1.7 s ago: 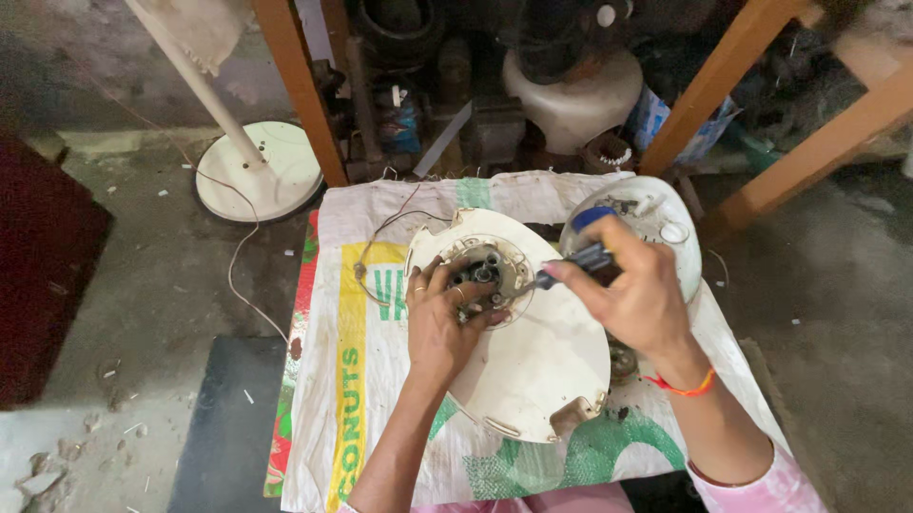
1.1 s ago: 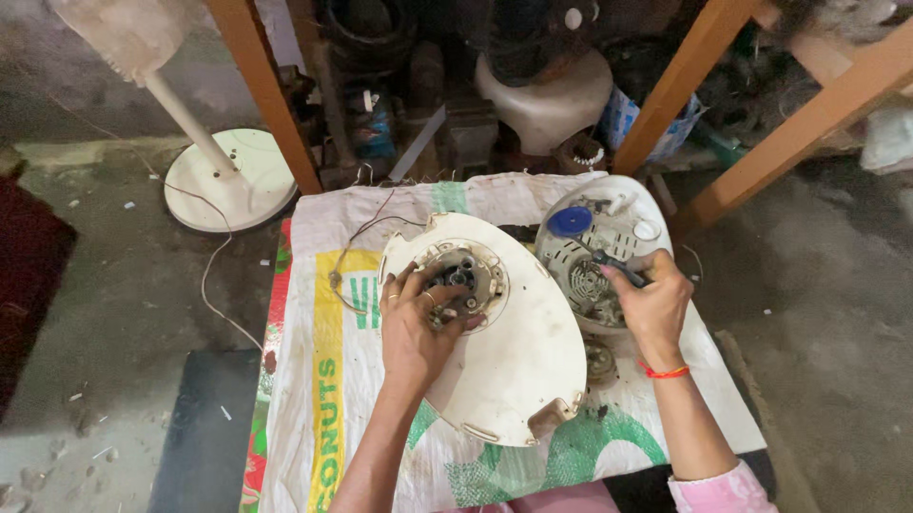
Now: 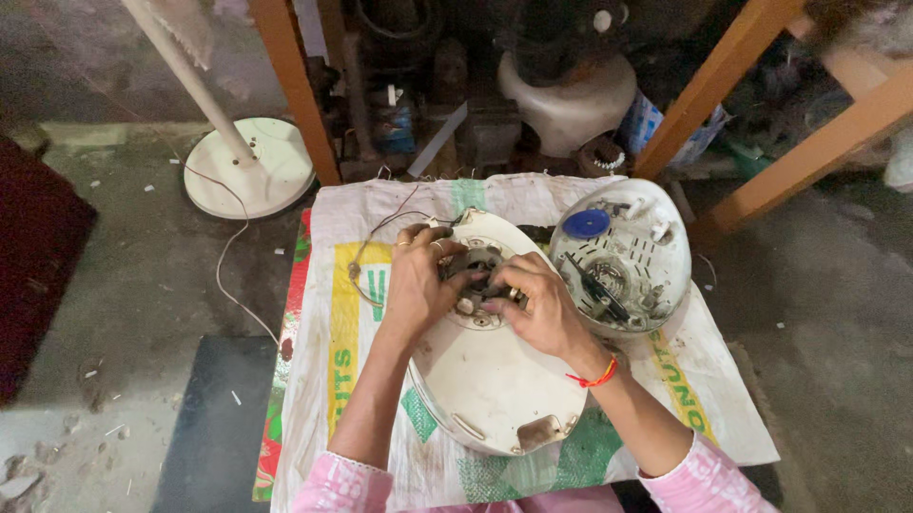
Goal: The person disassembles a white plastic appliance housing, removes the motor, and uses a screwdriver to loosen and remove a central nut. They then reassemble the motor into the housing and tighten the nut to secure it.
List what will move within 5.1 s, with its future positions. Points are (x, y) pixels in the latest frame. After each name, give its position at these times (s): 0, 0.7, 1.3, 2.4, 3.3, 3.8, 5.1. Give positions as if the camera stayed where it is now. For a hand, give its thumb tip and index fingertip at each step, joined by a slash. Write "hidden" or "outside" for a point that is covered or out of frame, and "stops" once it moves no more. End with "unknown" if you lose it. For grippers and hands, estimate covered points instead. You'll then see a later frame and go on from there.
left hand: (475, 275)/(463, 248) (484, 277)/(476, 253) (483, 277)/(474, 254) (485, 277)/(475, 251) (483, 278)/(474, 250) (484, 278)/(474, 251) (395, 274)/(407, 262)

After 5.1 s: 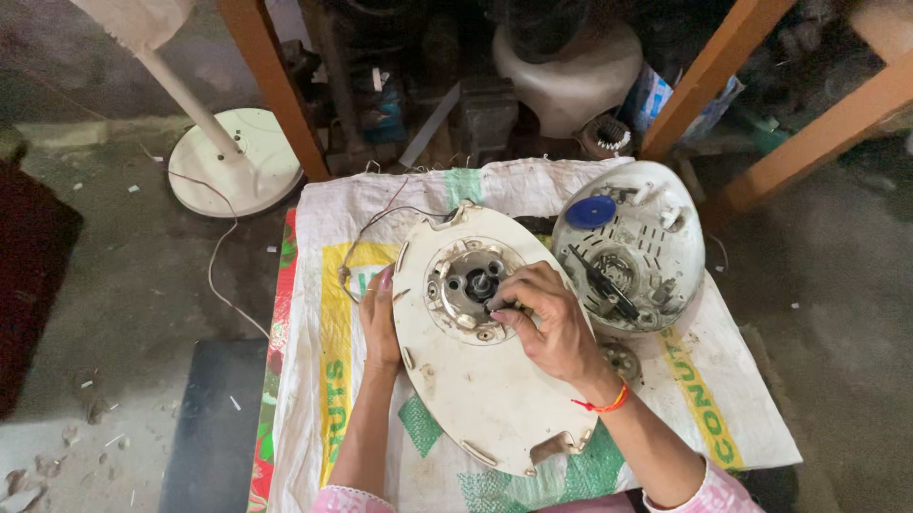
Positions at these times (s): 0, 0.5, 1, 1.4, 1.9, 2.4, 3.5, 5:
left hand: (385, 283)/(400, 267) (383, 286)/(397, 273) (384, 291)/(395, 278) (385, 291)/(396, 279) (393, 308)/(396, 286) (393, 313)/(392, 287) (405, 310)/(391, 293) (403, 312)/(397, 276)
right hand: (497, 316)/(499, 305) (500, 314)/(497, 306) (495, 329)/(491, 319) (494, 319)/(499, 311) (495, 318)/(510, 310) (503, 318)/(511, 306) (487, 319)/(503, 302) (518, 311)/(513, 306)

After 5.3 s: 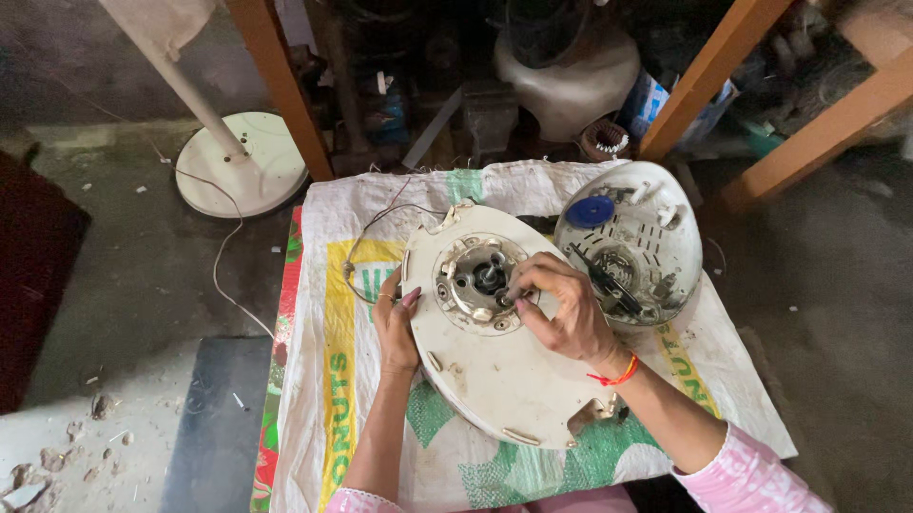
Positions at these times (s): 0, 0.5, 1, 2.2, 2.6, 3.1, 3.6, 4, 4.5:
right hand: (523, 304)/(521, 296) (517, 312)/(508, 310) (519, 306)/(510, 300) (501, 311)/(509, 306) (509, 299)/(516, 288) (596, 338)/(601, 323) (595, 335)/(592, 303) (584, 290)/(605, 260) (528, 241)/(505, 221)

